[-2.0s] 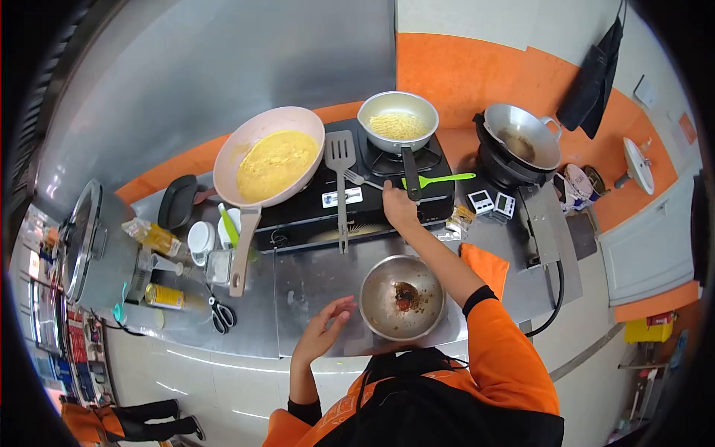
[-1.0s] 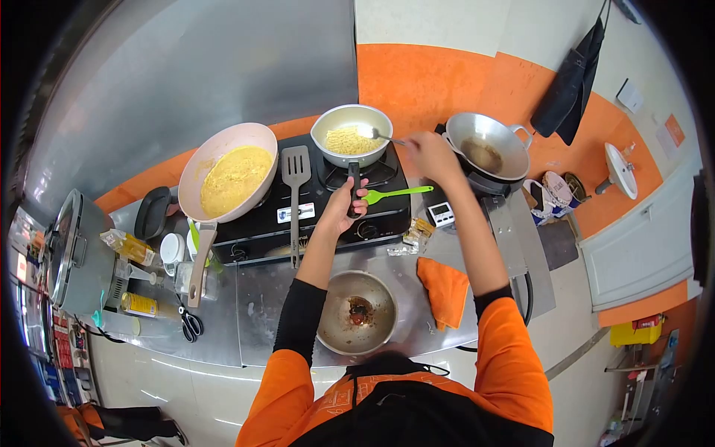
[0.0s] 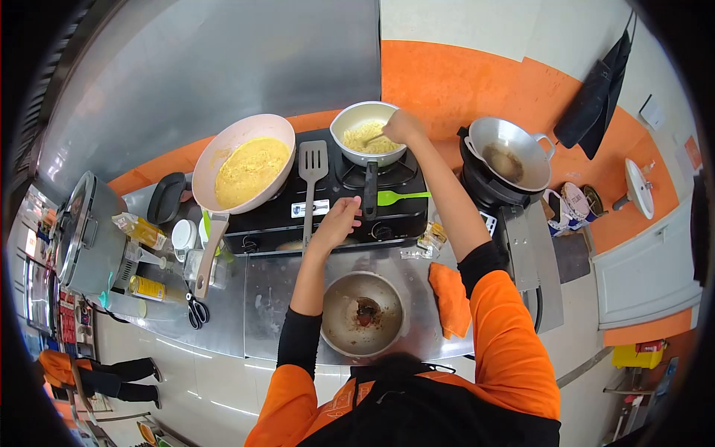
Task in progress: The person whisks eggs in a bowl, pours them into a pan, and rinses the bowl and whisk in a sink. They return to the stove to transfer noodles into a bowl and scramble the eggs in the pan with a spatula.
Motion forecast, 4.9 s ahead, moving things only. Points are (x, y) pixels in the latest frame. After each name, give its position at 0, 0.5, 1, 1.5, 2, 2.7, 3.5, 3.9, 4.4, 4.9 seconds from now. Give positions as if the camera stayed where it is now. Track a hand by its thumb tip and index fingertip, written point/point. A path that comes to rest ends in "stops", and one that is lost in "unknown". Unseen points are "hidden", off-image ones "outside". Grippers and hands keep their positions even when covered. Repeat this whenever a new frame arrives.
metal fork: (377, 137) (375, 135) (374, 132) (379, 132) (382, 126) (389, 141) hidden hidden (410, 314) (375, 310)
left hand: (357, 196)/(358, 204) (344, 288)/(350, 279) (325, 321)/(335, 310) (324, 330)/(332, 319) (328, 333)/(335, 321) (327, 338)/(333, 324) (322, 352)/(325, 338) (303, 400)/(301, 383) (308, 391)/(301, 379) (329, 338)/(316, 321)
right hand: (391, 128)/(398, 125) (404, 119)/(407, 119) (378, 128)/(387, 124) (395, 128)/(399, 122) (396, 120)/(399, 119) (401, 127)/(407, 125) (403, 120)/(408, 119) (406, 111)/(408, 105) (448, 315)/(441, 309) (406, 293)/(418, 286)

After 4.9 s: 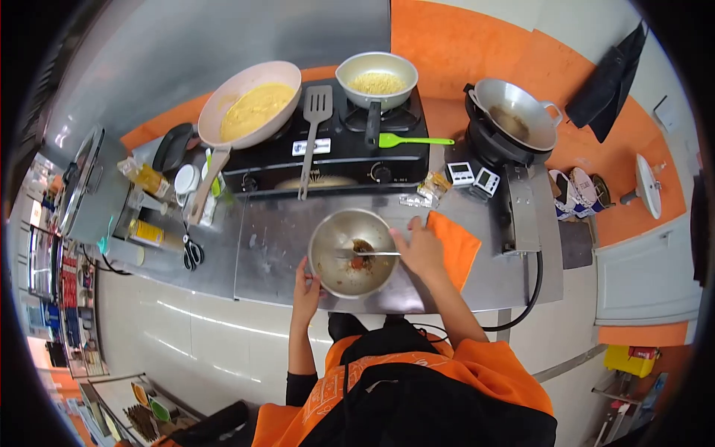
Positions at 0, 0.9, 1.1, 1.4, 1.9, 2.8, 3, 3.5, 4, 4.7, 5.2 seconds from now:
metal fork: (369, 254) (332, 248) stops
green silicone spatula: (413, 141) (243, 106) (207, 124) (202, 123) (242, 87) (260, 81) (261, 76) (261, 73) (234, 133) (266, 104) (234, 97)
pink frying pan with eggs: (250, 106) (250, 106) (248, 107) (246, 107) (237, 109) (235, 109) (234, 109) (230, 109) (228, 110) (225, 110) (221, 112)
left hand: (318, 276)/(306, 258) (185, 186)/(210, 186) (197, 189)/(214, 184) (196, 190)/(214, 186) (191, 191)/(208, 188) (191, 204)/(203, 190) (193, 206)/(201, 188) (189, 203)/(196, 186) (190, 204)/(198, 188) (192, 212)/(200, 193) (192, 218)/(199, 200)
right hand: (401, 232)/(413, 227) (282, 107)/(290, 102) (224, 114)/(224, 110) (210, 116)/(213, 117) (247, 69)/(252, 71) (263, 61)/(270, 61) (270, 60)/(274, 61) (263, 56)/(268, 57) (242, 118)/(249, 119) (272, 76)/(279, 75) (240, 75)/(246, 74)

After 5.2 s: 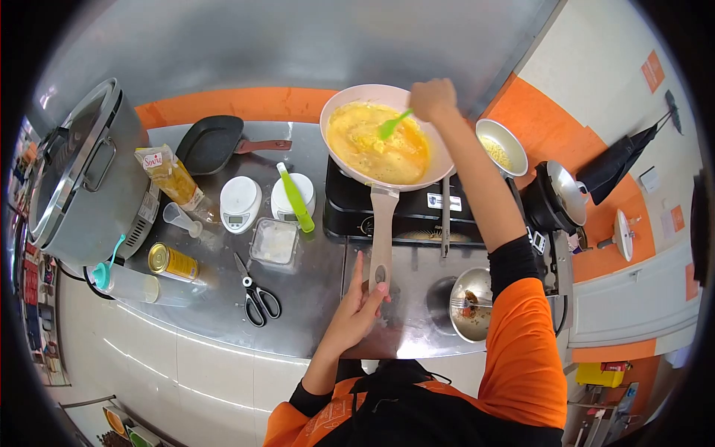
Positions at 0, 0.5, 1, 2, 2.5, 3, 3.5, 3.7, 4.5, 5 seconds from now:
green silicone spatula: (394, 123) (377, 118) (365, 102) (386, 143) (414, 128) (447, 169) (471, 179) (495, 194) (476, 241) (476, 241)
left hand: (383, 286)/(360, 254) (370, 294)/(350, 259) (381, 289)/(366, 252) (380, 289)/(365, 254) (378, 284)/(369, 255) (384, 283)/(379, 260) (384, 281)/(384, 265) (373, 277)/(362, 255) unknown
right hand: (419, 103)/(419, 103) (405, 108)/(392, 108) (393, 94)/(389, 92) (413, 120)/(406, 123) (434, 128)/(434, 125) (471, 209)/(463, 184) (481, 213)/(481, 198) (492, 226)/(495, 218) (467, 219)/(487, 197) (417, 360)/(433, 315)

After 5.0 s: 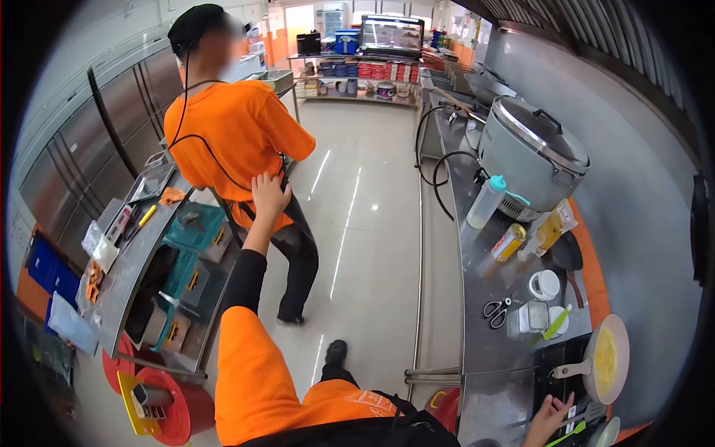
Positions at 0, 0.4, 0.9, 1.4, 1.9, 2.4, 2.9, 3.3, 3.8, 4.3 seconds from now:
left hand: (287, 188)/(278, 174) (285, 203)/(290, 202) (283, 80)/(285, 77) (259, 55)/(260, 54) (262, 39)/(263, 39) (264, 37)/(261, 37) (262, 36)/(260, 37) (257, 40)/(251, 43) (301, 126)/(292, 132) (398, 289)/(399, 293)
right hand: (550, 397)/(574, 393) (451, 342)/(454, 339) (374, 254)/(375, 260) (339, 156)/(340, 159) (328, 198)/(328, 202) (331, 191)/(330, 196) (327, 197)/(326, 201) (322, 219)/(321, 224) (307, 239)/(309, 241) (342, 414)/(345, 410)

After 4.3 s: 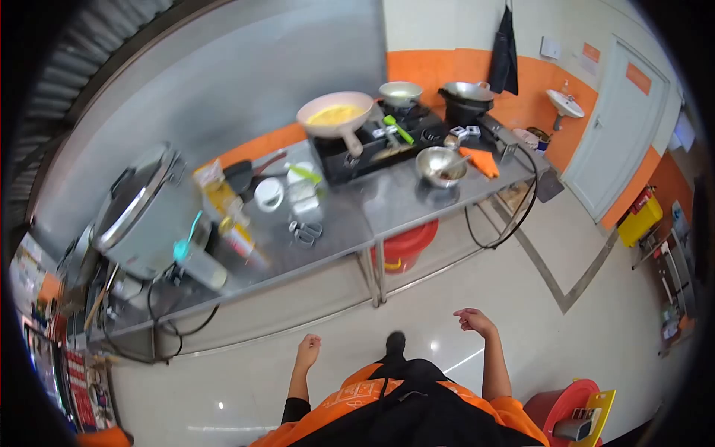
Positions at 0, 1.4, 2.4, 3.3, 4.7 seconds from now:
white saucepan with black handle: (400, 94) (400, 94) (400, 94) (402, 94) (418, 130)
left hand: (316, 340)/(319, 338) (429, 127)/(426, 128) (415, 79)/(424, 82) (413, 97)/(425, 101) (452, 152)/(460, 160)
right hand: (460, 314)/(455, 316) (468, 128)/(471, 131) (491, 140)/(493, 143) (435, 136)/(434, 131) (459, 160)/(459, 160)

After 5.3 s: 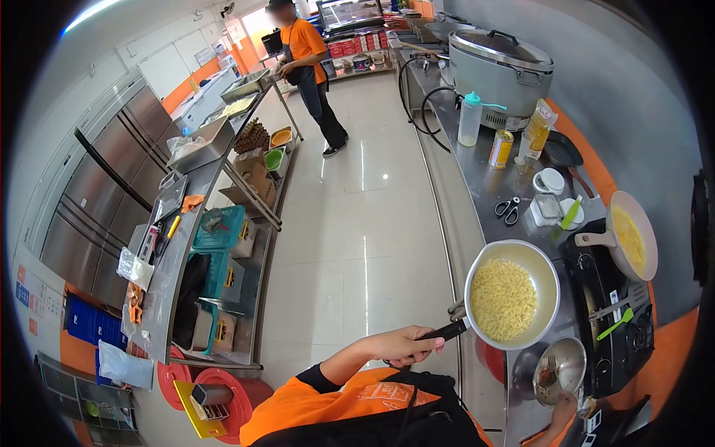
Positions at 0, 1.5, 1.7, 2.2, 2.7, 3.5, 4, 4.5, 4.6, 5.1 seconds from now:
metal fork: (555, 378) (559, 385) (564, 387) (601, 385) (549, 227) (618, 339) (605, 359) (604, 356) (601, 353) (592, 342)
white saucepan with black handle: (512, 294) (463, 296) (468, 298) (515, 305) (541, 306) (590, 322) (592, 318) stops
left hand: (443, 339)/(435, 353) (391, 342)/(386, 353) (396, 343)/(391, 355) (449, 357)/(441, 367) (494, 359)/(485, 370) (544, 364)/(531, 370) (551, 347)/(540, 353) stops
right hand: (564, 393)/(563, 396) (563, 401)/(557, 406) (569, 413)/(565, 413) (611, 405)/(598, 407) (620, 264)/(605, 260) (630, 348)/(625, 349) (614, 368)/(612, 368) (611, 363)/(604, 368) (609, 359)/(602, 363) (604, 350)/(595, 356)

